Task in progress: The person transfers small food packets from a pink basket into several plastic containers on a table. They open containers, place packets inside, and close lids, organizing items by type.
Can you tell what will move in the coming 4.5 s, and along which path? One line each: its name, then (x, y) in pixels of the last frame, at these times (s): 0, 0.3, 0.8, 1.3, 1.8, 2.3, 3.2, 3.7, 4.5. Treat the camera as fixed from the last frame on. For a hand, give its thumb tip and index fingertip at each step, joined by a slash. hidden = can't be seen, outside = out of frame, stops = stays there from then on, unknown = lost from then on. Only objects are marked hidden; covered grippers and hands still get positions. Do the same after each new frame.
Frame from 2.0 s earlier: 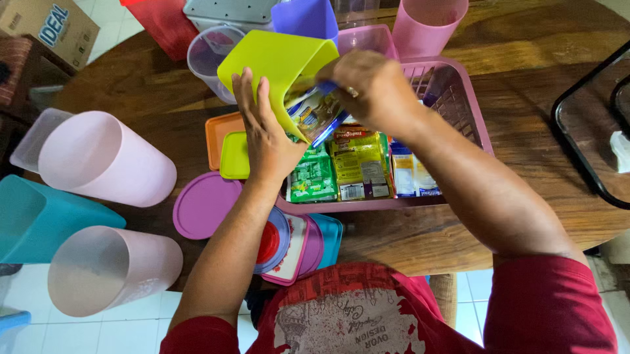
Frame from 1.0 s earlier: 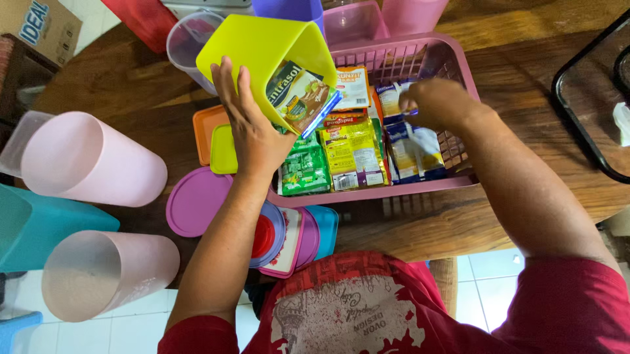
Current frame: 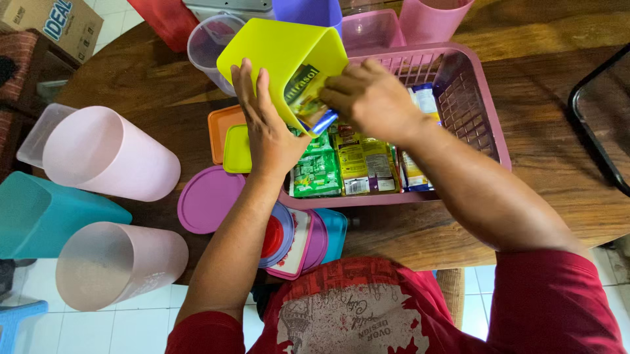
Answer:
lime green square container: (282, 72) (283, 72) (290, 70) (278, 73) (275, 73) (277, 72) (273, 74) stops
blue Entrasol sachet: (310, 100) (314, 114) (318, 112) (303, 113) (385, 76) (416, 106) (406, 104) stops
blue Entrasol sachet: hidden hidden hidden (284, 81) (290, 95) (295, 95) (288, 97) (287, 107) (279, 106)
left hand: (323, 115)/(261, 72) (318, 116)/(275, 74) (317, 122)/(281, 73) (321, 111)/(245, 73) (312, 111)/(240, 73) (313, 113)/(246, 72) (311, 112)/(242, 74) (314, 118)/(252, 73) (312, 111)/(238, 73)
right hand: (342, 112)/(324, 91) (320, 131)/(313, 92) (320, 127)/(303, 87) (343, 115)/(330, 99) (429, 13)/(427, 15) (434, 63)/(436, 52) (398, 75)/(399, 66) (302, 101)/(283, 86) (294, 101)/(277, 86)

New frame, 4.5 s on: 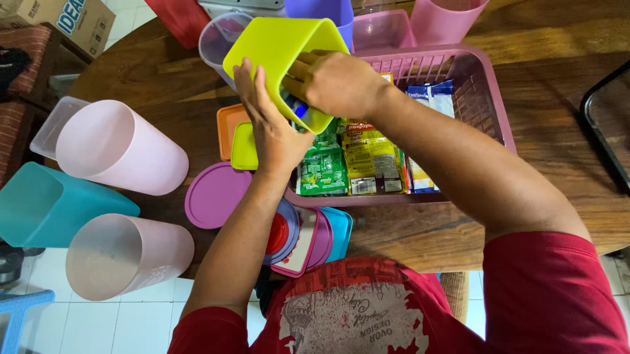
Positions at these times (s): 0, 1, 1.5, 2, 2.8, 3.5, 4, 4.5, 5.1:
lime green square container: (286, 70) (290, 66) (293, 65) (290, 67) (279, 70) (290, 68) (293, 70) (262, 74) (161, 91)
blue Entrasol sachet: (297, 101) (445, 139) (434, 164) stops
blue Entrasol sachet: hidden (301, 87) (303, 85) (304, 88) (295, 93) (439, 102) (425, 106) (416, 100) (416, 100)
left hand: (326, 109)/(256, 68) (322, 105)/(252, 65) (323, 105)/(257, 69) (327, 107)/(260, 66) (323, 110)/(254, 68) (324, 109)/(259, 68) (323, 110)/(260, 68) (305, 107)/(224, 71) (217, 129)/(112, 103)
right hand: (308, 98)/(292, 83) (448, 117)/(429, 106) (427, 144)/(428, 129) (353, 97)/(341, 81) (313, 88)/(310, 78) (442, 74)/(433, 71) (423, 67)/(428, 62) (396, 84)/(395, 71) (226, 117)/(225, 91)

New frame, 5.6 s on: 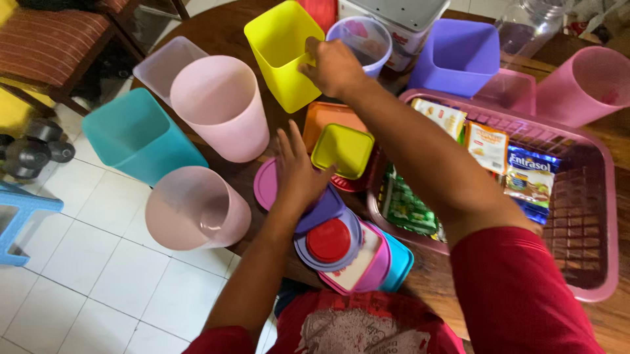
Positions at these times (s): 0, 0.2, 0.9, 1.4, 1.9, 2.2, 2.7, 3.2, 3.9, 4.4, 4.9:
lime green square container: (286, 55) (268, 49) (246, 42) stops
clear round container: (361, 45) (361, 45) (344, 57) (307, 61) stops
white Rocket Chicken tub: (394, 29) (394, 29) (394, 29) (393, 22) (377, 31) (389, 43) (378, 50) (373, 49) (366, 59) (374, 56) (495, 90)
grey perforated lid: (399, 8) (399, 8) (399, 8) (396, 3) (384, 4) (390, 11) (383, 19) (381, 23) (376, 26) (376, 21) (513, 66)
left hand: (336, 167)/(288, 121) (335, 176)/(292, 128) (328, 176)/(286, 129) (329, 169)/(287, 123) (341, 145)/(323, 113) (354, 133)/(339, 102) (371, 87)/(356, 75) (358, 68)/(345, 65) (320, 75)/(338, 75) (320, 87)/(336, 77) (332, 101)/(366, 74)
right hand: (300, 68)/(311, 52) (278, 57)/(290, 43) (367, 28)/(372, 21) (346, 37)/(352, 33) (393, 26)/(397, 16) (352, 48)/(357, 31) (388, 50)/(415, 21) (394, 42)/(402, 43) (408, 62)/(410, 66) (405, 25)/(405, 13) (506, 73)/(525, 28)

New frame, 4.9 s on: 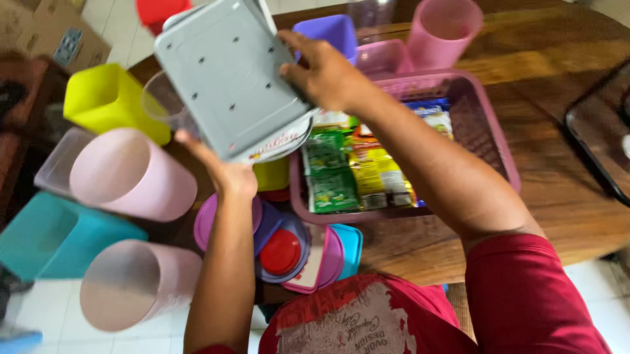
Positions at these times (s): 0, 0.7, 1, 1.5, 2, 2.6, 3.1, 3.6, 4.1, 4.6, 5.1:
white Rocket Chicken tub: (246, 93) (281, 126) (275, 123) (288, 111) (328, 111) (262, 136) (211, 159) (228, 171) (226, 170) (234, 166) (237, 163)
grey perforated lid: (232, 77) (295, 108) (390, 88) (527, 106) (478, 150) stops
blue Entrasol sachet: hidden hidden (275, 88) (286, 68) (332, 80) (273, 106) (204, 132) (230, 149) (212, 139) (341, 104) (442, 151)
blue Entrasol sachet: hidden hidden (281, 130) (297, 117) (337, 110) (269, 142) (209, 182) (224, 193) (224, 189) (228, 184) (229, 172)
left hand: (182, 145)/(210, 110) (212, 145)/(248, 127) (220, 150)/(260, 137) (238, 146)/(267, 131) (272, 121)/(297, 118) (195, 124)/(227, 120) (197, 199)/(147, 189) (209, 207)/(179, 183) (214, 202)/(182, 182) (222, 197)/(191, 181) (234, 189)/(200, 166)
right hand: (281, 70)/(277, 34) (322, 98)/(315, 69) (427, 81)/(423, 49) (575, 109)/(578, 88) (506, 95)/(504, 80) (315, 86)/(309, 93) (256, 124)/(250, 120) (259, 138)/(263, 108) (255, 123)/(255, 124) (390, 59)/(393, 63) (455, 118)/(447, 116)

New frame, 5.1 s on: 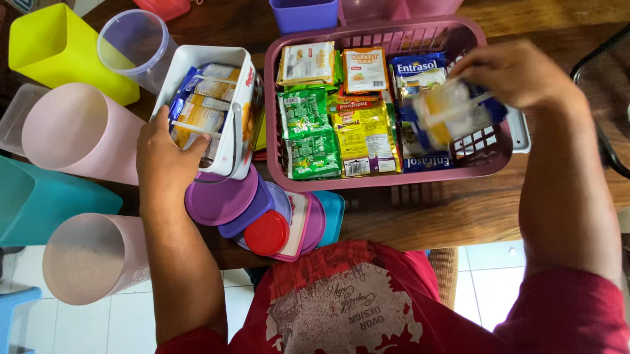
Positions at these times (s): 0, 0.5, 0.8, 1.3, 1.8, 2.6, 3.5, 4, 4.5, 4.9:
blue Entrasol sachet: (453, 111) (427, 137) (423, 150) stops
blue Entrasol sachet: (200, 120) (197, 114) (183, 120) (151, 109) (266, 58) (425, 67) (406, 99) stops
blue Entrasol sachet: hidden hidden hidden hidden (208, 91) (214, 89) (185, 56) (328, 61) (429, 60) (411, 76)
blue Entrasol sachet: hidden hidden hidden hidden hidden hidden hidden (199, 96) (210, 89) (217, 85)
left hand: (206, 140)/(164, 111) (206, 133)/(165, 100) (187, 124)/(159, 88) (158, 89)/(121, 59) (201, 81)/(177, 58) (212, 101)/(185, 80) (172, 52)/(164, 45) (319, 51)/(314, 20) (246, 56)/(213, 20) (225, 83)/(199, 66)
right hand: (463, 73)/(454, 71) (424, 98)/(409, 88) (409, 95)/(397, 78) (262, 108)/(253, 78) (324, 41)/(314, 34) (441, 63)/(445, 54) (395, 38)/(404, 29) (363, 54)/(350, 27) (440, 48)/(436, 41) (404, 76)/(435, 70)

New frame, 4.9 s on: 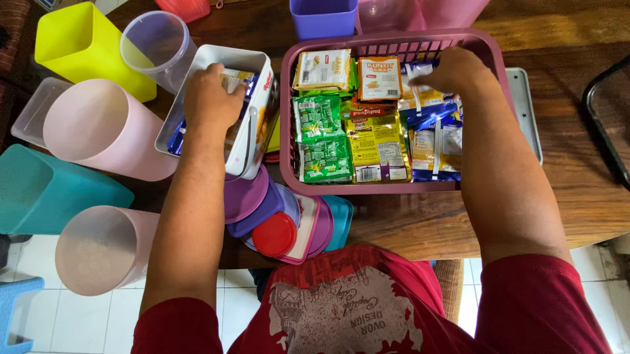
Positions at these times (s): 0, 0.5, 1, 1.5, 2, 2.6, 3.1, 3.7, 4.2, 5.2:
blue Entrasol sachet: (425, 87) (427, 94) (428, 97) (428, 105) stops
blue Entrasol sachet: (236, 87) (233, 93) (231, 90) (239, 97) (218, 75) (374, 68) (450, 110) (436, 156) stops
blue Entrasol sachet: (179, 138) (179, 138) (179, 138) (179, 138) (179, 138) (179, 138) (179, 138) (189, 149) (185, 159) (317, 71)
left hand: (243, 85)/(220, 68) (227, 89)/(208, 72) (233, 107)/(200, 81) (230, 103)/(236, 79) (222, 71)/(206, 56) (368, 54)/(359, 44) (229, 73)/(215, 64) (215, 127)/(219, 106) (206, 136)/(222, 119) (321, 45)/(314, 32)
right hand: (418, 86)/(449, 82) (430, 81)/(479, 36) (420, 80)/(436, 62) (412, 63)/(423, 54) (411, 58)/(422, 54) (389, 67)/(382, 31) (470, 98)/(463, 58) (439, 130)/(449, 99) (399, 70)/(412, 52) (388, 66)/(376, 42)

